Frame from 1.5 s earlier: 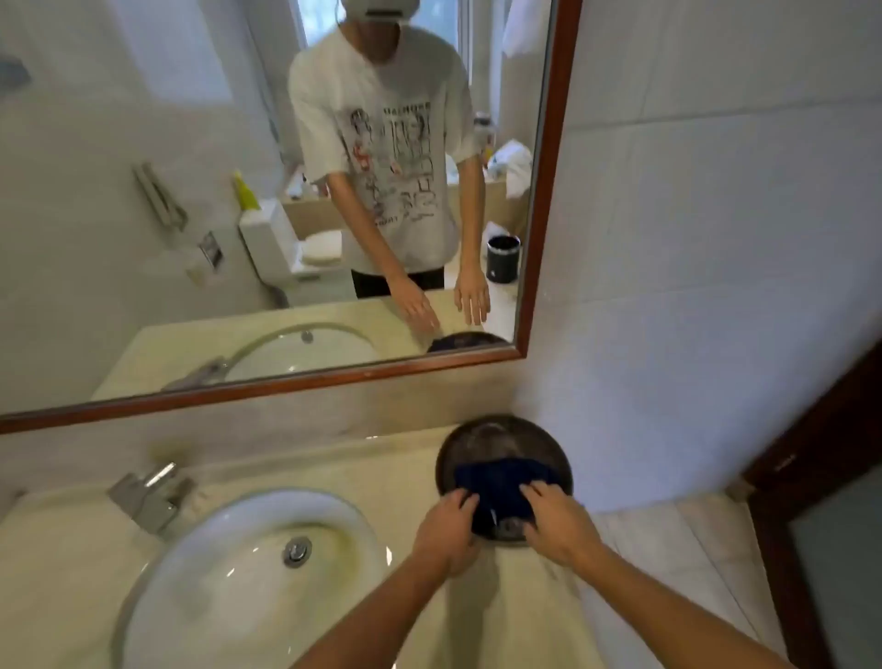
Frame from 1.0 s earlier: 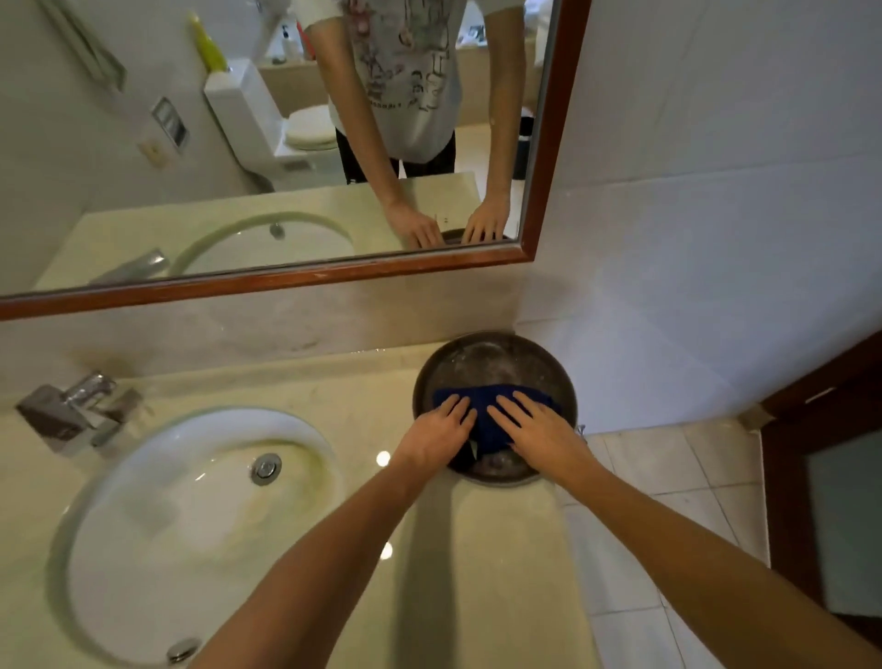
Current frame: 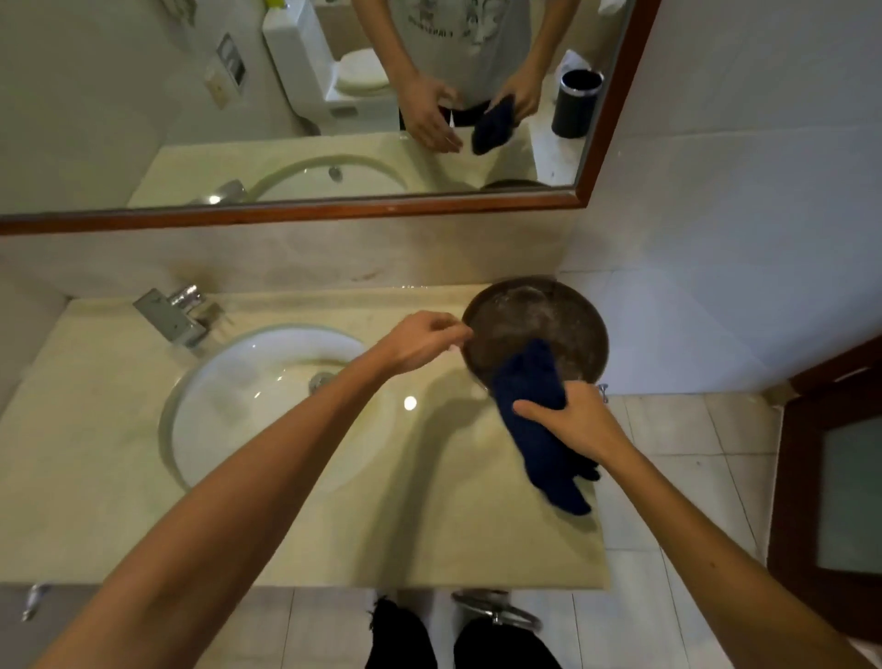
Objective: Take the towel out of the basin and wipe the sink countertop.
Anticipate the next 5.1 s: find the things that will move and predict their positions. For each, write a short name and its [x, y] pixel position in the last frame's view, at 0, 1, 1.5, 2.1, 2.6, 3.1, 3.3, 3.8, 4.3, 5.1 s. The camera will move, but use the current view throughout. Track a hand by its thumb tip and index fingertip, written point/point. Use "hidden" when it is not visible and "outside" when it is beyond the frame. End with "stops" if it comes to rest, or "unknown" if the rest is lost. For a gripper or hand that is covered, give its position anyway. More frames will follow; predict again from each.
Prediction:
dark blue towel: [540, 425] [387, 453] [375, 395] [564, 458] [399, 507] [205, 480] [234, 434] [390, 464] [294, 425] [309, 279]
left hand: [470, 331]/[469, 340] [289, 474]/[298, 483] [254, 453]/[261, 460] [265, 457]/[271, 480] [260, 445]/[274, 476] [183, 403]/[209, 420] [173, 406]/[195, 413] [240, 456]/[249, 462] stops
right hand: [517, 403]/[538, 414] [375, 445]/[395, 431] [371, 396]/[391, 386] [570, 492]/[580, 475] [388, 515]/[406, 501] [200, 470]/[219, 460] [238, 421]/[251, 416] [383, 471]/[397, 467] [307, 413]/[308, 414] [330, 301]/[324, 283]

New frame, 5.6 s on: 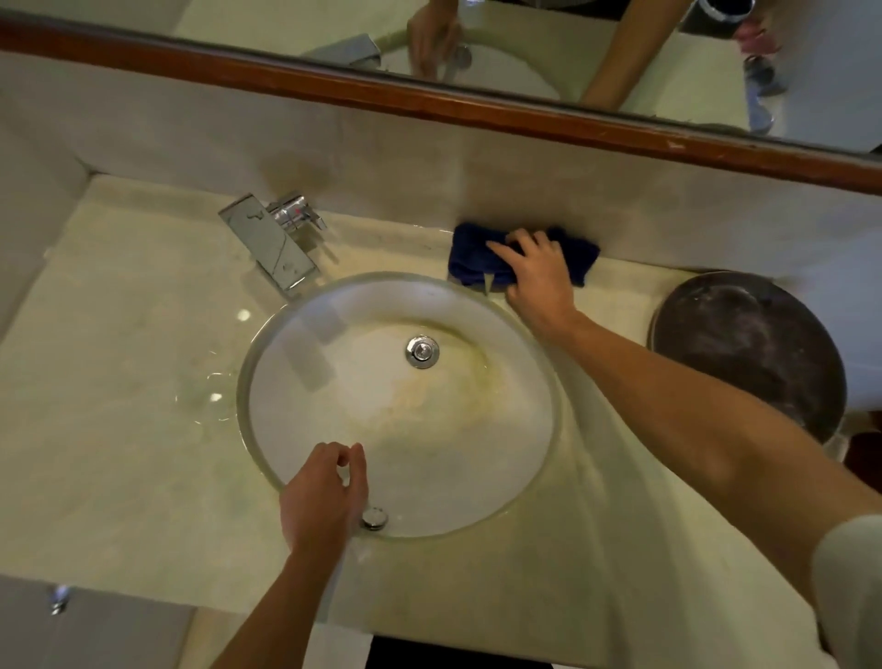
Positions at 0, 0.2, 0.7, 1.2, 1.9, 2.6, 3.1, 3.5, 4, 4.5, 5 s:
dark blue towel: [507, 257] [496, 239] [516, 261] [572, 267] [572, 270] [482, 488] [525, 330] [537, 311] [564, 404] [626, 439] [599, 459]
left hand: [352, 446]/[351, 464] [352, 446]/[349, 464] [352, 446]/[351, 466] [352, 446]/[350, 468] [350, 447]/[350, 477] [341, 445]/[332, 424] [327, 448]/[332, 432] [348, 447]/[348, 441] [352, 448]/[354, 460] [350, 451]/[353, 474] [458, 457]/[450, 438]
right hand: [520, 281]/[499, 244] [525, 250]/[503, 217] [541, 280]/[518, 248] [604, 275]/[582, 243] [593, 290]/[587, 260] [488, 532]/[498, 488] [536, 352]/[538, 321] [541, 335]/[544, 309] [577, 395]/[568, 393] [646, 469]/[618, 460] [653, 448]/[661, 471]

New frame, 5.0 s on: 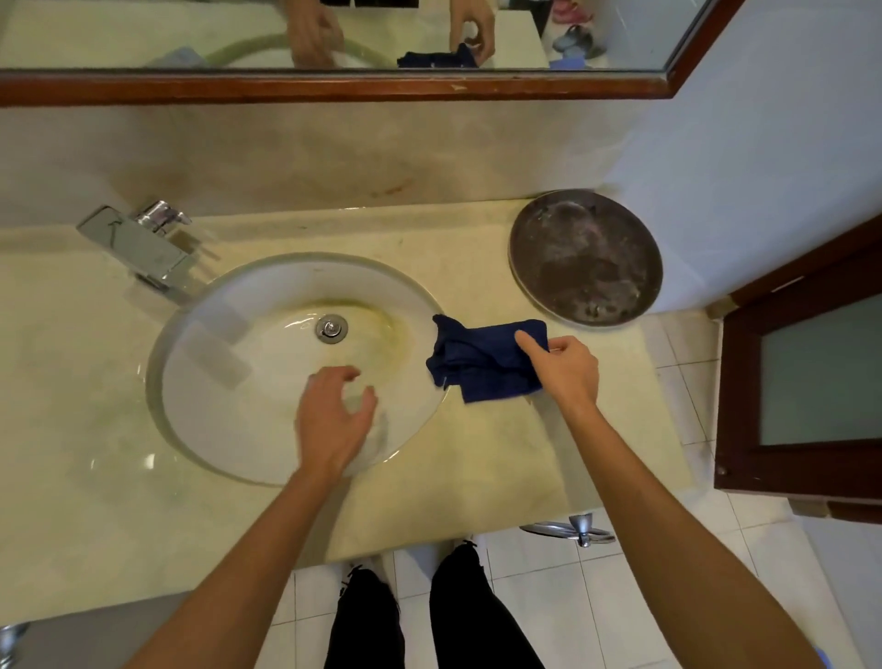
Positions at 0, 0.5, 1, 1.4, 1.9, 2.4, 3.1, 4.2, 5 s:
dark blue towel: [488, 359] [511, 353] [500, 354] [485, 316] [396, 247] [298, 227] [391, 243] [443, 272] [602, 371]
left hand: [369, 390]/[360, 378] [486, 361]/[461, 338] [451, 401]/[452, 397] [310, 426]/[312, 422] [307, 427]/[312, 433] [315, 430]/[320, 436] [312, 424]/[316, 443] [310, 421]/[316, 457] [314, 419]/[317, 459]
right hand: [522, 334]/[537, 354] [542, 326]/[550, 322] [505, 402]/[503, 334] [501, 307]/[500, 313] [383, 241]/[394, 242] [337, 250]/[315, 218] [423, 266]/[413, 236] [455, 294]/[450, 266] [594, 387]/[618, 368]

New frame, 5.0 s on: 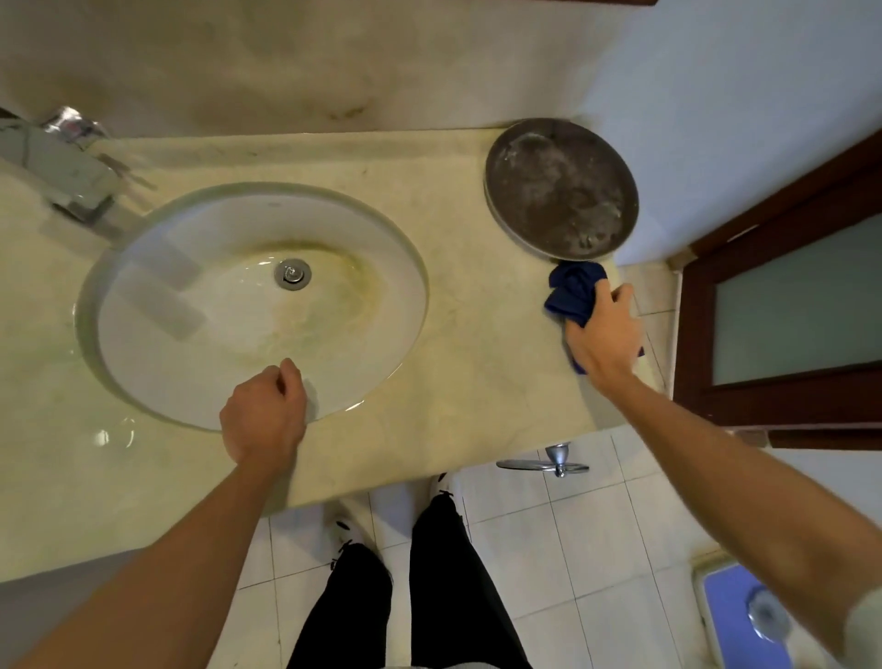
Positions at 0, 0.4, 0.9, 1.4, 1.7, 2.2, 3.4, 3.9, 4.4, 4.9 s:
dark blue towel: [579, 303] [364, 355] [664, 331] [492, 350] [412, 375] [148, 388] [282, 333] [431, 197] [259, 195] [334, 306]
left hand: [280, 360]/[286, 403] [271, 365]/[282, 406] [278, 362]/[287, 403] [267, 360]/[286, 399] [261, 349]/[291, 376] [23, 331]/[66, 321] [206, 398]/[220, 394] [209, 395]/[221, 395] [211, 393]/[219, 396] [233, 358]/[236, 375]
right hand: [572, 321]/[595, 301] [371, 368]/[381, 345] [671, 341]/[667, 332] [484, 371]/[499, 348] [407, 401]/[418, 377] [132, 404]/[158, 380] [311, 340]/[301, 336] [440, 200]/[445, 189] [276, 199]/[268, 190] [330, 278]/[320, 292]

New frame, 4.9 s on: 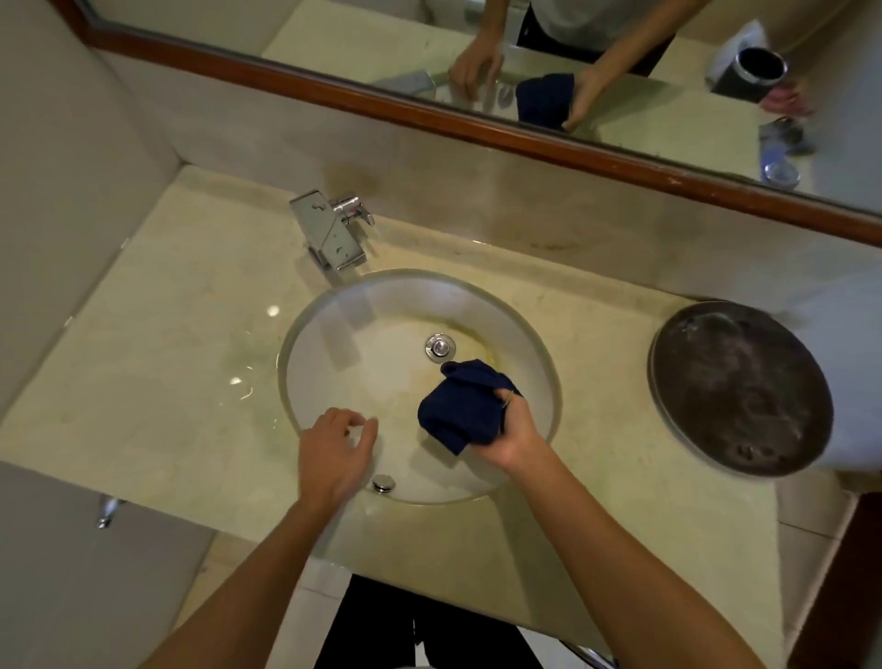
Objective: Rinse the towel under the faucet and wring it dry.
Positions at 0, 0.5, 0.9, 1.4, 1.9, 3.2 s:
dark blue towel: [466, 406] [435, 380] [393, 361] [369, 322] [376, 323] [378, 324]
left hand: [372, 417]/[366, 429] [409, 371]/[423, 342] [379, 365]/[389, 340] [367, 327]/[364, 311] [383, 307]/[372, 299] [381, 304]/[373, 307]
right hand: [474, 384]/[458, 385] [446, 406]/[452, 418] [397, 378]/[401, 350] [358, 210]/[372, 202] [388, 221]/[399, 217] [369, 345]/[363, 324]

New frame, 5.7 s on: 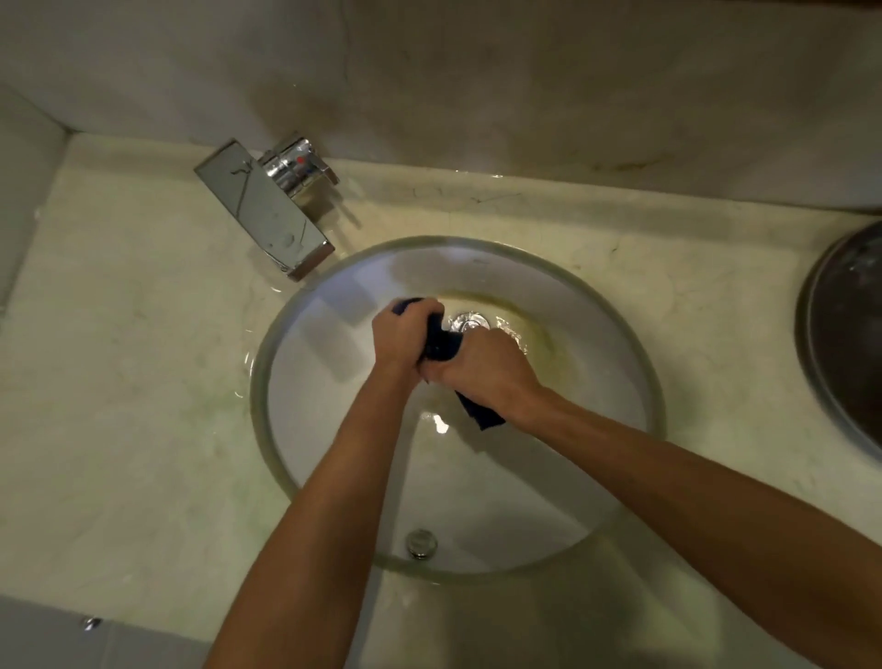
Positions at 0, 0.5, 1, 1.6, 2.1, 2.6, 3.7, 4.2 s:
dark blue towel: [446, 350] [466, 364] [484, 380] [490, 360] [477, 377] [460, 369] hidden [469, 394]
left hand: [447, 312]/[438, 309] [455, 267]/[468, 273] [492, 280]/[496, 283] [459, 275]/[483, 263] [447, 270]/[478, 266] [432, 268]/[448, 252] unknown

